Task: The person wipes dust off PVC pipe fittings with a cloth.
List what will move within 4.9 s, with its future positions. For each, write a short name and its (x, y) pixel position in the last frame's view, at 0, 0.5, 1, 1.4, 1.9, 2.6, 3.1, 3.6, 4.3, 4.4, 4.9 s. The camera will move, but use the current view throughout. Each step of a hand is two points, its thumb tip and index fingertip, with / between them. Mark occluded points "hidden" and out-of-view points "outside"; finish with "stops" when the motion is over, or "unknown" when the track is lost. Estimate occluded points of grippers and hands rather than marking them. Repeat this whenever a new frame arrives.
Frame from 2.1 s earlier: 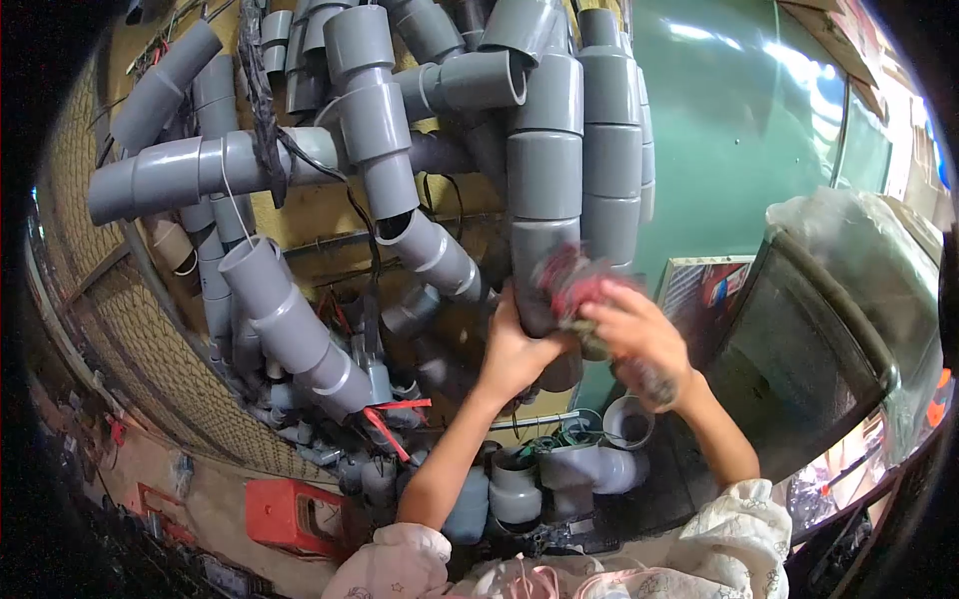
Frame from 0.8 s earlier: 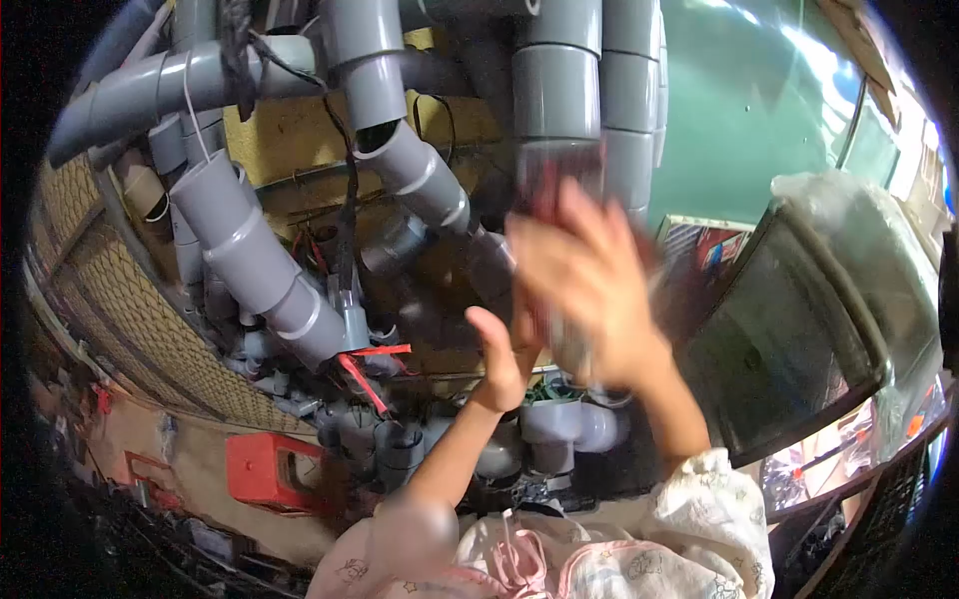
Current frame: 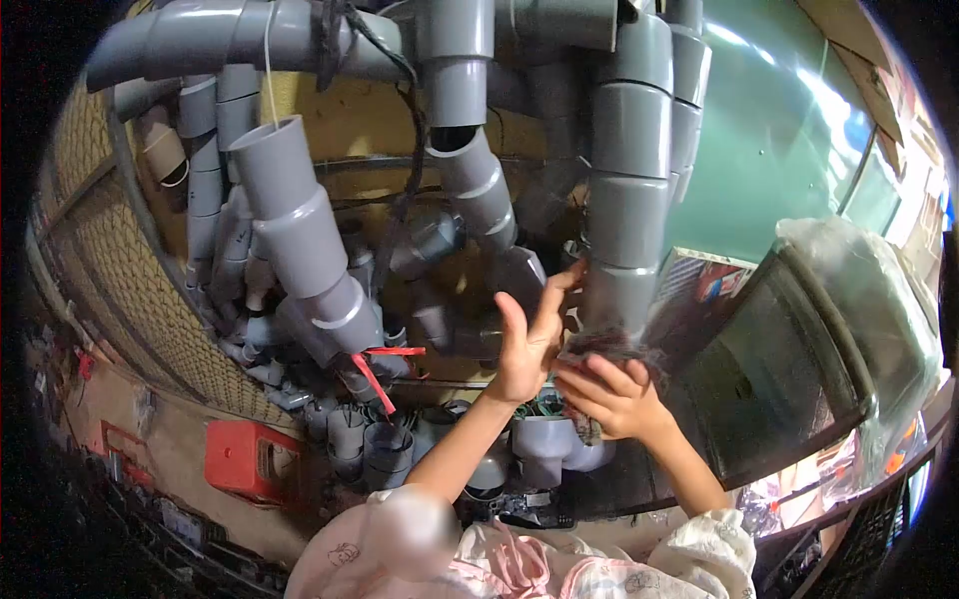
red and grey-green cleaning cloth: (602, 367) (654, 250) (637, 303) (649, 70) (568, 339) (593, 343) (647, 172) (640, 342) (646, 137) (620, 257) (523, 416)
long string of wide grey PVC fittings: (629, 180) (634, 182) (609, 178) (586, 186) (575, 177) (569, 191) (561, 187) (583, 199) (567, 183) (570, 179) (582, 188)
left hand: (487, 294)/(588, 264) (522, 296)/(597, 264) (563, 304)/(593, 283) (536, 293)/(593, 281) (510, 268)/(582, 270) (498, 276)/(565, 277) (536, 295)/(573, 290) (538, 320)/(544, 306) (570, 230)/(571, 209) (556, 221)/(565, 207) (569, 217)/(589, 217)
right hand: (582, 398)/(566, 376) (619, 294)/(621, 238) (591, 348)/(601, 292) (599, 73)/(616, 44) (543, 401)/(516, 368) (548, 419)/(536, 362) (669, 120)/(616, 114) (605, 328)/(641, 254) (607, 142)/(670, 78) (581, 251)/(644, 170) (557, 386)/(538, 371)

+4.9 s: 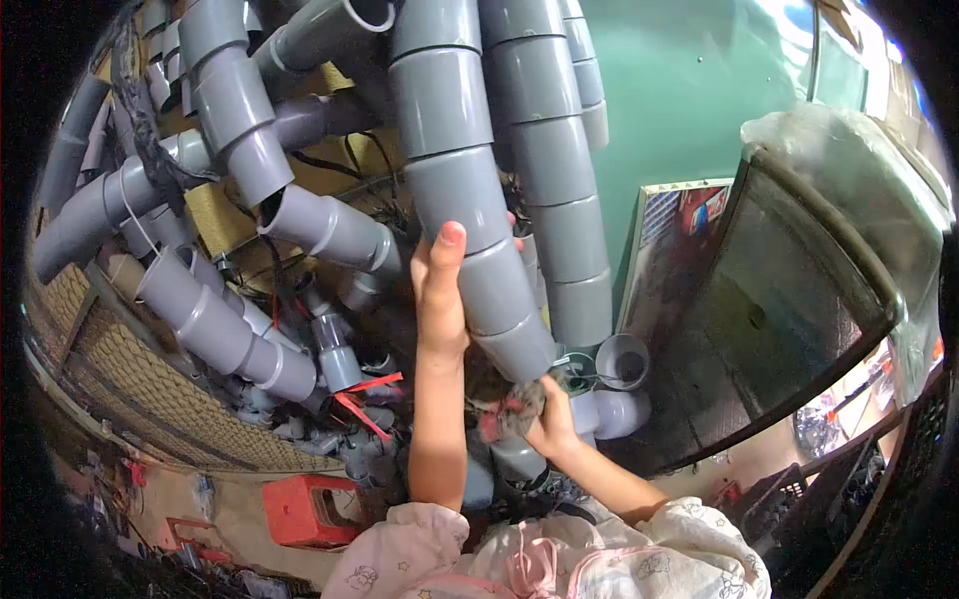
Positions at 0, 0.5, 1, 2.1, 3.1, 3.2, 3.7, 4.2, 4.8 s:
red and grey-green cleaning cloth: (512, 413) (649, 338) (521, 52) (571, 284) (582, 212) (581, 182) (596, 243) (624, 268) (522, 70)
long string of wide grey PVC fittings: (454, 180) (445, 181) (436, 161) (450, 161) (452, 161) (455, 160) (448, 166) (447, 167) (431, 186)
long string of wide grey PVC fittings: (553, 162) (553, 162) (522, 148) (516, 119) (529, 130) (528, 124) (530, 141) (530, 141) (524, 176)
left hand: (437, 220)/(484, 203) (424, 226)/(483, 210) (407, 227)/(478, 217) (421, 221)/(492, 217) (422, 219)/(497, 214) (426, 218)/(502, 214) (412, 222)/(495, 214) (404, 221)/(487, 204) (405, 223)/(474, 222)
right hand: (539, 374)/(516, 363) (704, 330)/(675, 299) (483, 53)/outside (523, 269)/(529, 177) (546, 211)/(573, 121) (552, 162)/(574, 80) (608, 194)/(581, 152) (647, 196)/(615, 193) (520, 164)/(496, 96)

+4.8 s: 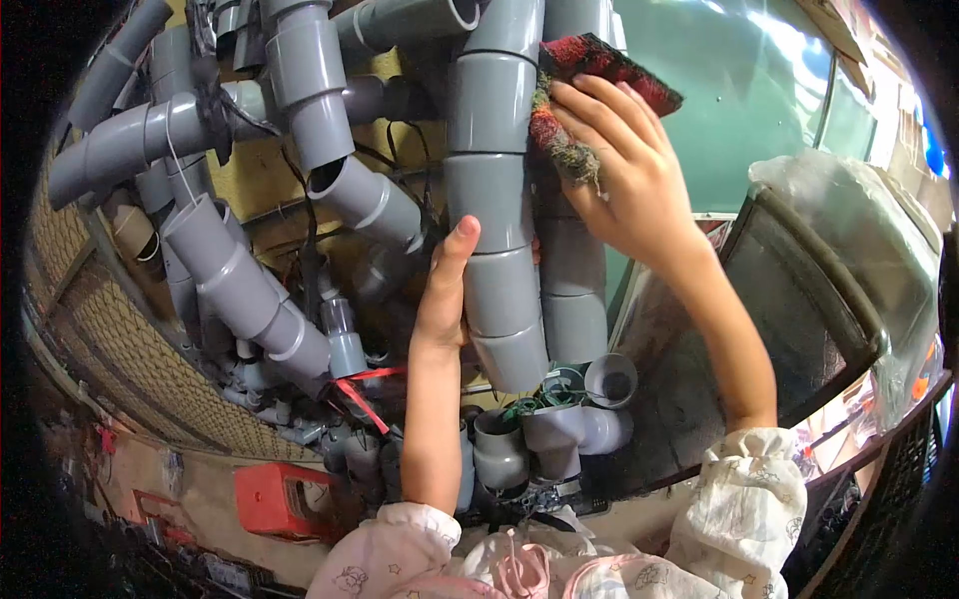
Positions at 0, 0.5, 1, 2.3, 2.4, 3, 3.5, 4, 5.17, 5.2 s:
red and grey-green cleaning cloth: (587, 93) (562, 192) (573, 268) (562, 208) (562, 211) (578, 239) (599, 101) outside outside outside
long string of wide grey PVC fittings: (569, 187) (586, 169) (597, 173) (573, 155) (572, 154) (572, 151) (574, 159) (570, 153) (579, 163) (579, 163)
left hand: (465, 211)/(519, 223) (462, 218)/(510, 220) (484, 217)/(530, 229) (471, 222)/(509, 217) (471, 222)/(511, 220) (465, 218)/(515, 221) (466, 219)/(514, 221) (465, 220)/(511, 222) (446, 219)/(517, 224) (445, 219)/(517, 224)
right hand: (570, 175)/(563, 111) (561, 279)/(563, 248) (576, 352)/(581, 316) (573, 279)/(552, 234) (579, 285)/(556, 240) (613, 273)/(599, 247) outside (622, 2)/outside outside outside

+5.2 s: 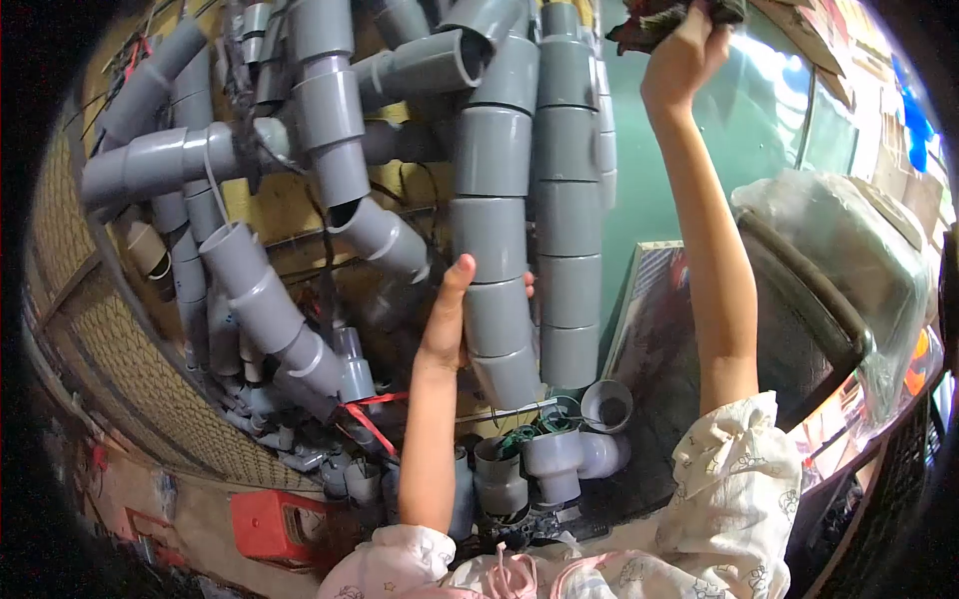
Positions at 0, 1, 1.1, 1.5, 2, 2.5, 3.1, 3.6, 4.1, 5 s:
red and grey-green cleaning cloth: (662, 21) (569, 51) (570, 51) (578, 53) (587, 54) (551, 56) (473, 265) (440, 215) (369, 223) (411, 270)
long string of wide grey PVC fittings: (490, 213) (487, 216) (489, 212) (489, 214) (508, 212) (526, 206) stops
string of narrow grey PVC reducers: (351, 217) (351, 217) (351, 217) (351, 217) (351, 217) (351, 217) (351, 217) (351, 217) (331, 225) (334, 225)
left hand: (457, 253)/(516, 257) (475, 256)/(513, 259) (477, 255)/(515, 257) (481, 257)/(516, 258) (531, 258)/(508, 242) (572, 276)/(503, 235) (581, 387)/(519, 306) (383, 268)/(338, 244) (347, 279)/(365, 237) (353, 272)/(374, 245)
right hand: outside (586, 22)/(580, 38) (584, 20)/(578, 22) (560, 34)/(565, 40) (540, 51)/(544, 25) (513, 134)/(507, 104) (518, 311)/(496, 290) (446, 248)/(433, 193) (399, 253)/(374, 207) (431, 340)/(413, 293)

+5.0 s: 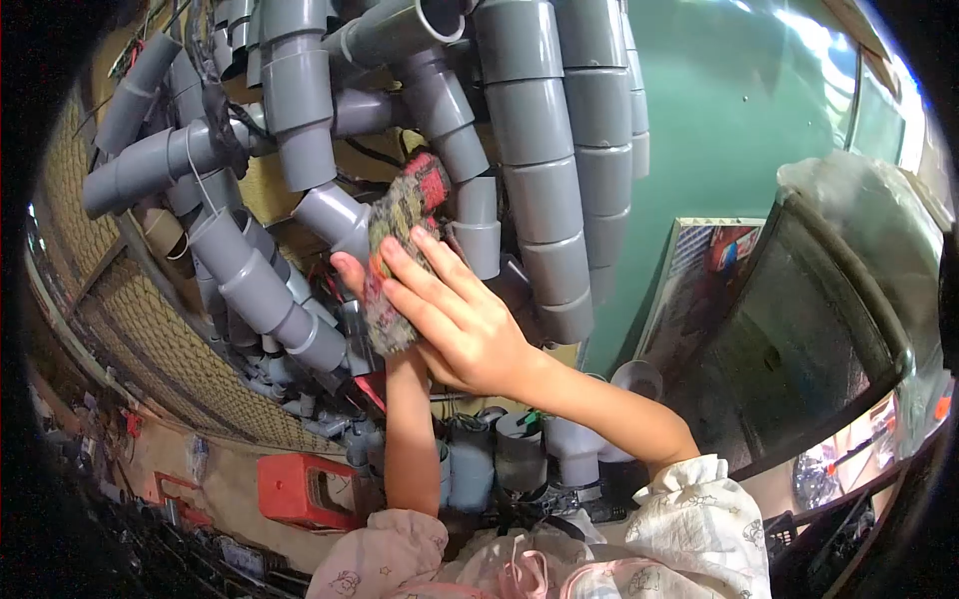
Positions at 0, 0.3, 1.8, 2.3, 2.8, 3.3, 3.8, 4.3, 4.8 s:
red and grey-green cleaning cloth: (399, 247) (342, 223) (402, 266) (423, 221) (381, 289) (382, 268) (374, 264) (350, 237) (378, 270)
string of narrow grey PVC reducers: (318, 202) (306, 202) (349, 194) (359, 173) (319, 201) (339, 196) (342, 192) (343, 198) (336, 198)
left hand: (346, 248)/(374, 218) (342, 252)/(368, 227) (391, 271)/(394, 235) (417, 301)/(409, 278) (425, 299)/(429, 262) (445, 303)/(409, 254) (452, 281)/(407, 250) (444, 296)/(406, 258) (452, 295)/(418, 270)
right hand: (423, 322)/(395, 273) (365, 283)/(339, 222) (392, 311)/(401, 270) (379, 246)/(387, 179) (499, 369)/(390, 204) (342, 263)/(364, 179) (294, 245)/(319, 230) (324, 238)/(360, 190) (302, 250)/(332, 245)

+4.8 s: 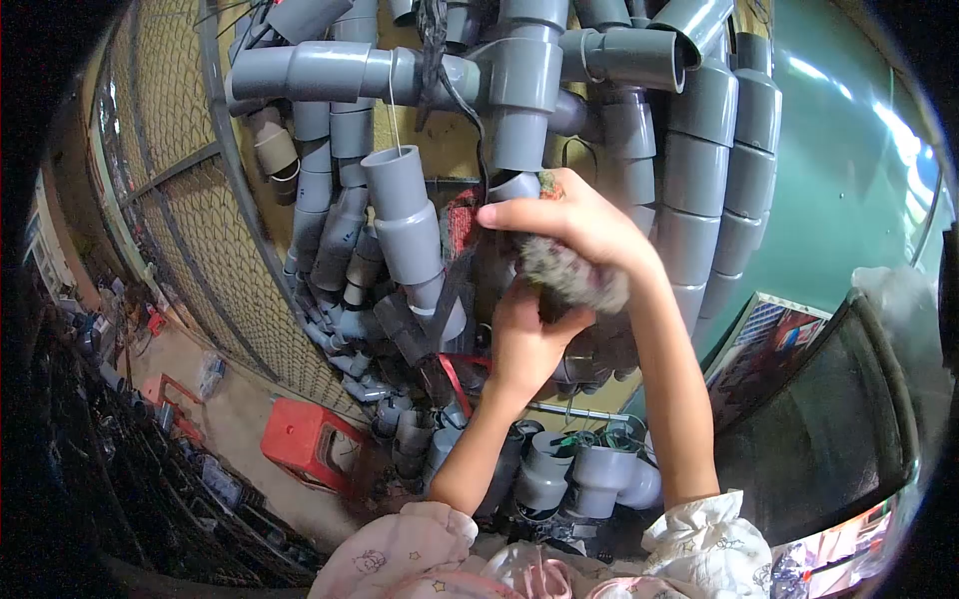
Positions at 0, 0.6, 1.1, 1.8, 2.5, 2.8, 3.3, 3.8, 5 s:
red and grey-green cleaning cloth: (554, 262) (563, 249) (734, 264) (573, 311) (580, 314) (593, 319) (595, 311) (579, 304) (578, 303)
string of narrow grey PVC reducers: (515, 181) (523, 189) (511, 187) (515, 186) (553, 166) (566, 159) (581, 151) (576, 162) (573, 162)
left hand: (591, 305)/(564, 273) (572, 312)/(561, 276) (587, 296)/(564, 270) (574, 322)/(559, 280) (479, 164)/(474, 151) (607, 84)/(528, 67) (607, 84)/(564, 73) (600, 89)/(563, 70) (595, 115)/(572, 106)
right hand: (493, 218)/(505, 224) (548, 253)/(591, 216) (775, 269)/(765, 232) (512, 271)/(533, 217) (542, 246)/(555, 202) (557, 236)/(577, 199) (573, 207)/(587, 196) (559, 217)/(586, 194) (556, 220)/(585, 191)

